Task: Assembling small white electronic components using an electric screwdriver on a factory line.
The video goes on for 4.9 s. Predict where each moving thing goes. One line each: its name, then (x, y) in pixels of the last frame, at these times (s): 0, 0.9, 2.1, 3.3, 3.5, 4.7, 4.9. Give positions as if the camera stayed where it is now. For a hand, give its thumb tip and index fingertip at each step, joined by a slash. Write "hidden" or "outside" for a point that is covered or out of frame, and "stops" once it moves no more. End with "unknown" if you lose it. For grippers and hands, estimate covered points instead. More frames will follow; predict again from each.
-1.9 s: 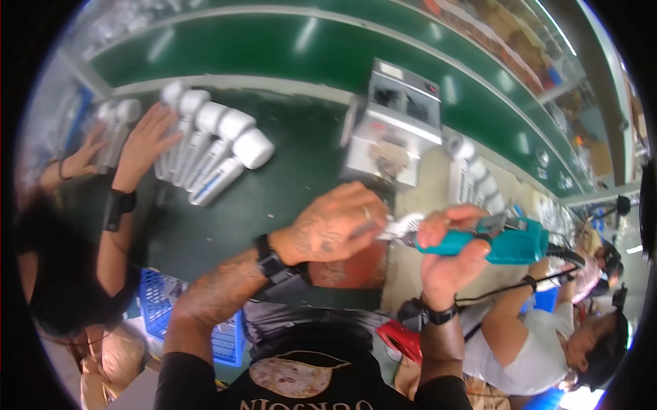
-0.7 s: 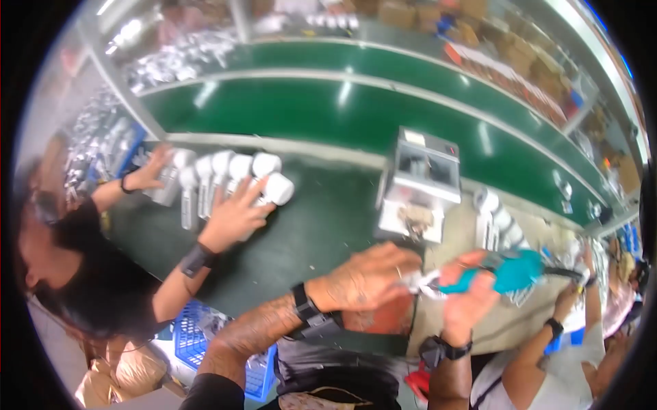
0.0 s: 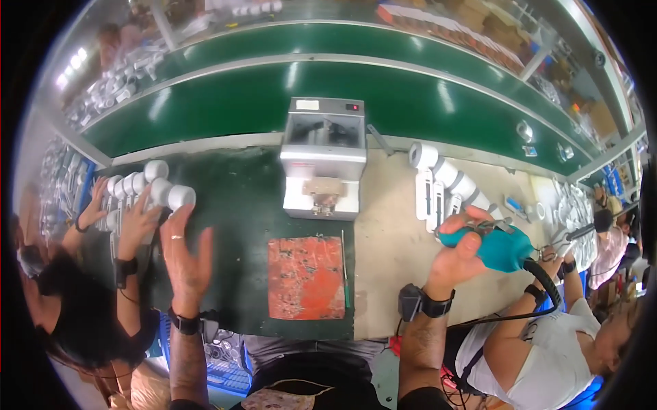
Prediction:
teal electric screwdriver: (491, 246) (495, 248) (419, 287) (397, 272) (399, 279) (377, 187) (386, 225)
white handheld fan: (423, 179) (432, 184) (339, 277) (332, 281) (331, 283) (328, 260) (329, 262)
left hand: (210, 232)/(200, 209) (427, 190)/(415, 181) (340, 281)/(342, 256) (339, 283)/(325, 270) (338, 285)/(326, 271) (333, 274)/(334, 250) (334, 273)/(337, 250)
right hand: (475, 239)/(477, 210) (478, 233)/(480, 217) (426, 309)/(387, 241) (385, 290)/(362, 229) (383, 293)/(362, 232) (344, 189)/(345, 182) (359, 237)/(358, 203)

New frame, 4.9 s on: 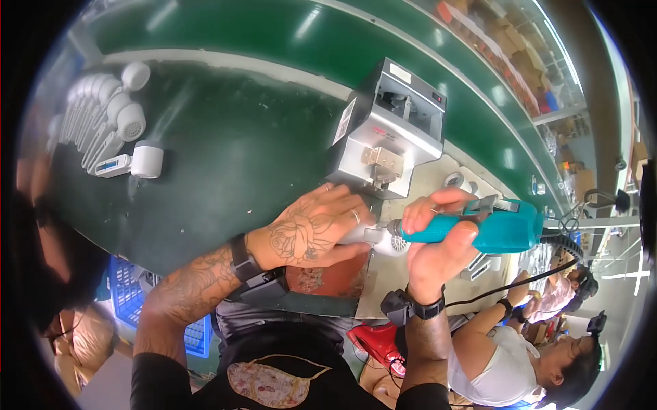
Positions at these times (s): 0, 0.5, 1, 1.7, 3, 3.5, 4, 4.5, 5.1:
teal electric screwdriver: (480, 228) (462, 231) (484, 216) (487, 163) (462, 252) (479, 249) (489, 232) (484, 260) (469, 314)
white handheld fan: (370, 237) (369, 241) (370, 236) (372, 231) (368, 233) (371, 241) (351, 236) (163, 121) (163, 121)
left hand: (360, 246)/(369, 223) (367, 251)/(374, 227) (367, 244)/(370, 221) (360, 238)/(368, 218) (357, 247)/(366, 227) (361, 246)/(371, 224) (332, 250)/(341, 229) (346, 183)/(349, 154) (450, 210)/(432, 190)
right hand: (473, 236)/(437, 192) (445, 226)/(426, 216) (483, 214)/(451, 189) (470, 146)/(444, 131) (452, 259)/(426, 234) (483, 252)/(458, 220) (487, 216)/(485, 205) (474, 255)/(475, 235) (456, 316)/(458, 283)

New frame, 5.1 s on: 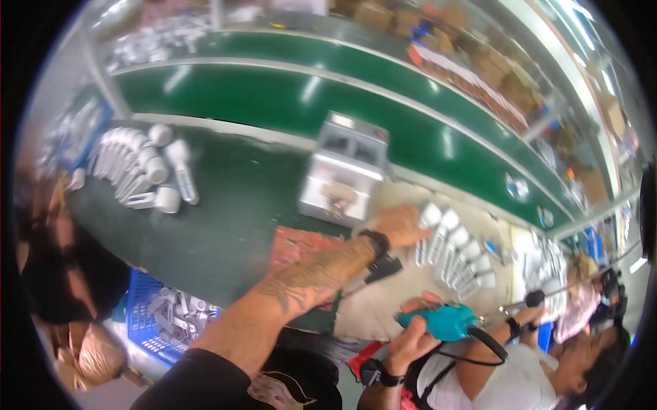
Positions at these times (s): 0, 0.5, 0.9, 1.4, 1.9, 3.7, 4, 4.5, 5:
teal electric screwdriver: (441, 321) (425, 286) (426, 282) (412, 207) (384, 173) (398, 235) (392, 246) (403, 262) (462, 327)
white handheld fan: (426, 230) (381, 249) (343, 263) (337, 262) (325, 254) (325, 249) (325, 251) (325, 249) (275, 230)
left hand: (429, 235)/(412, 221) (374, 260)/(373, 243) (335, 272)/(339, 254) (332, 266)/(336, 248) (329, 270)/(332, 246) (325, 263)/(331, 244) (323, 263)/(335, 246) (327, 266)/(339, 243) (264, 249)/(264, 227)
right hand: (421, 320)/(430, 295) (400, 280)/(408, 262) (419, 282)/(407, 254) (415, 203)/(385, 178) (365, 167)/(356, 171) (391, 229)/(375, 213) (384, 249)/(371, 229) (375, 258)/(371, 254) (470, 332)/(445, 300)

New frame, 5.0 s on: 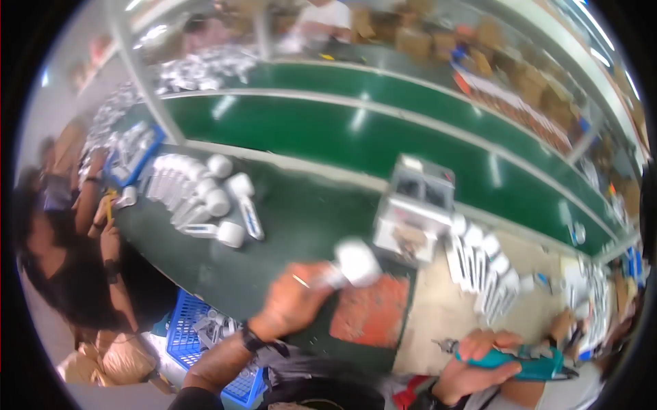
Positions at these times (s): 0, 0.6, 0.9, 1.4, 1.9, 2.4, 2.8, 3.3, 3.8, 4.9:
teal electric screwdriver: (513, 360) (476, 365) (485, 366) (478, 349) (452, 331) (491, 308) (454, 215) (463, 258) (457, 258) (470, 259)
white handheld fan: (337, 271) (244, 184) stops
white handheld fan: (454, 246) (435, 221) (451, 231) (466, 268) (398, 303) (402, 297) (394, 292) stops
left hand: (322, 288)/(323, 266) (455, 250)/(461, 239) (457, 240)/(456, 225) (446, 288)/(459, 257) (390, 315)/(399, 292) (393, 304)/(397, 287) (385, 301)/(395, 280) stops
right hand: (520, 364)/(499, 335) (464, 384)/(453, 345) (469, 381)/(462, 345) (465, 364)/(455, 328) (437, 335)/(431, 315) (483, 311)/(463, 274) (432, 209)/(425, 201) (441, 256)/(430, 239) (441, 258)/(429, 254) (453, 252)/(436, 241)

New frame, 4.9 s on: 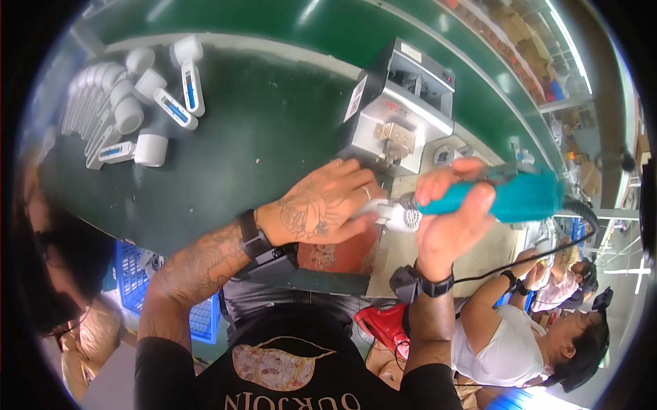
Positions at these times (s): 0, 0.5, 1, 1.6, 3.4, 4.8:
teal electric screwdriver: (495, 196) (476, 212) (452, 218) (480, 306) (474, 129) (487, 170)
white handheld fan: (383, 211) (378, 206) (370, 212) (194, 95) stops
white handheld fan: hidden hidden (456, 179) (456, 179) (381, 214) (381, 207)
left hand: (365, 218)/(375, 197) (362, 211)/(381, 191) (367, 223)/(381, 197) (274, 166)/(278, 133) (373, 226)/(378, 200) (372, 222)/(378, 195)
right hand: (484, 185)/(448, 162) (455, 211)/(432, 192) (433, 213)/(421, 203) (467, 318)/(454, 276) (460, 118)/(435, 109) (472, 153)/(444, 143)

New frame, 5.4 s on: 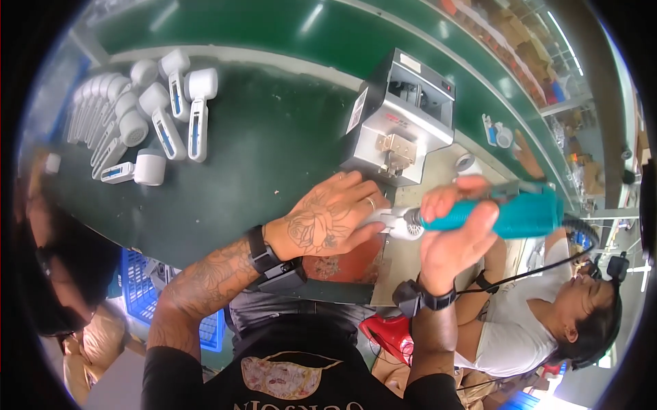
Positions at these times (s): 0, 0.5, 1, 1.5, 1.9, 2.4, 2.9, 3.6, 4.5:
teal electric screwdriver: (496, 212) (472, 228) (487, 245) (497, 239) (487, 215) (480, 226) (471, 222) stops
white handheld fan: (388, 220) (385, 219) (384, 240) (206, 139) stops
left hand: (377, 226)/(381, 208) (374, 227)/(381, 207) (369, 240)/(377, 223) (230, 159)/(218, 134) unknown
right hand: (491, 205)/(458, 180) (463, 226)/(438, 202) (494, 240)/(462, 215) (498, 233)/(479, 212) (487, 205)/(471, 186) (471, 222)/(467, 194) (459, 212)/(470, 187) (457, 215)/(465, 190) (455, 216)/(464, 192)

